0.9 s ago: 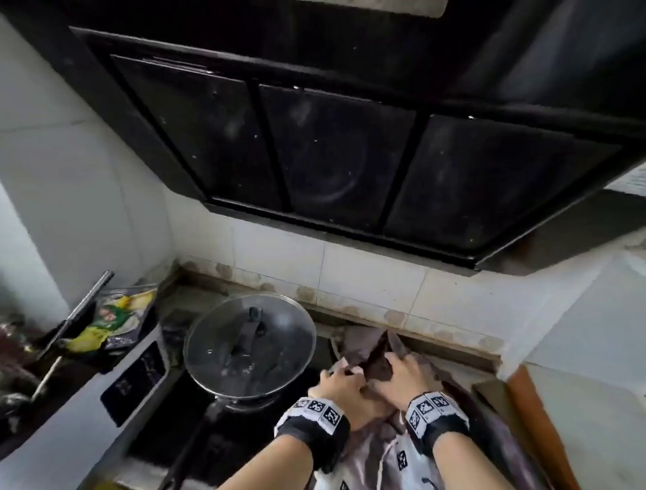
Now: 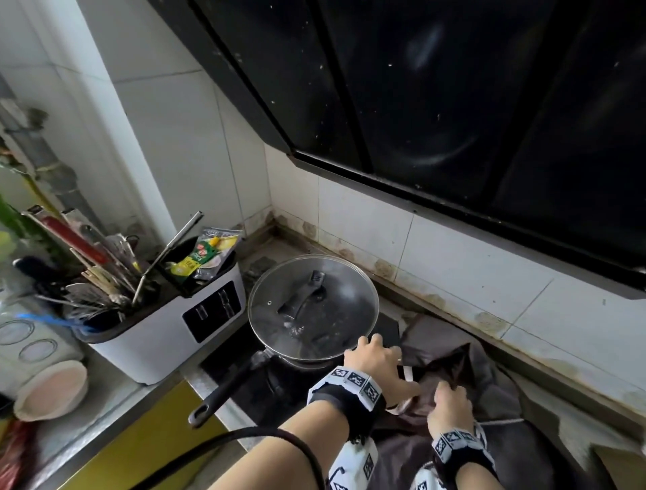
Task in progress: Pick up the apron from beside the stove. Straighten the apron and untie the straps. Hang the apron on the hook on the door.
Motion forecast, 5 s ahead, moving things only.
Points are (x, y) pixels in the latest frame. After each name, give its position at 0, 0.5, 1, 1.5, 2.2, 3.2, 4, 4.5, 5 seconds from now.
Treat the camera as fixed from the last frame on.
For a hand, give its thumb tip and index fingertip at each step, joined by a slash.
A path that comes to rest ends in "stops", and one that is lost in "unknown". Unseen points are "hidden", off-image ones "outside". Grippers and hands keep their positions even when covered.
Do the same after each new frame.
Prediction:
brown apron with cartoon dog print: (454, 424) (443, 434) (438, 479) hidden hidden hidden hidden hidden hidden
left hand: (415, 387)/(396, 367) (418, 376)/(406, 339) (492, 314)/(440, 215) unknown
right hand: (441, 412)/(435, 397) (503, 389)/(498, 387) outside unknown

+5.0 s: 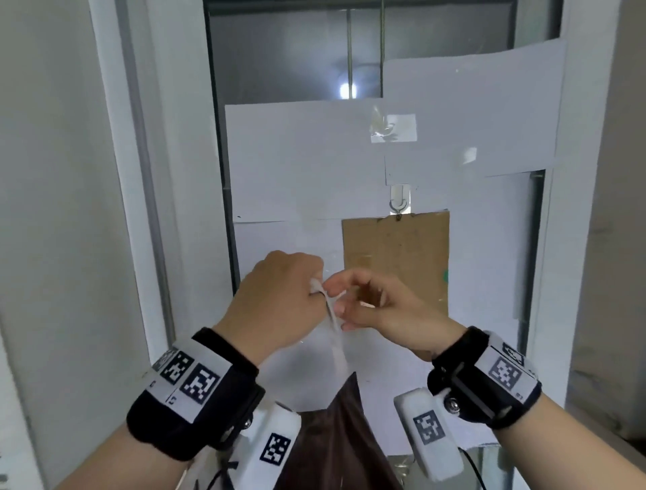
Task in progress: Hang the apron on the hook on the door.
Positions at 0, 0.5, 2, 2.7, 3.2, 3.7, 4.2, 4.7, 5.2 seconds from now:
brown apron with cartoon dog print: (333, 455) (389, 397) (414, 348) (424, 357) (414, 387) (404, 446) (406, 456) (386, 469) (389, 480)
left hand: (309, 292)/(305, 301) (358, 239)/(351, 243) (380, 217)/(363, 231) (376, 233)/(372, 228) (382, 315)/(372, 329) (358, 373)/(364, 348) (335, 361)/(339, 362) (326, 391)/(327, 397) (327, 410)/(323, 426)
right hand: (336, 305)/(324, 295) (357, 349)/(359, 355) (435, 206)/(458, 205) (422, 239)/(423, 242) (429, 314)/(426, 316) (426, 369)/(446, 350) (438, 370)/(443, 384) (429, 409)/(438, 417) (435, 429)/(441, 429)

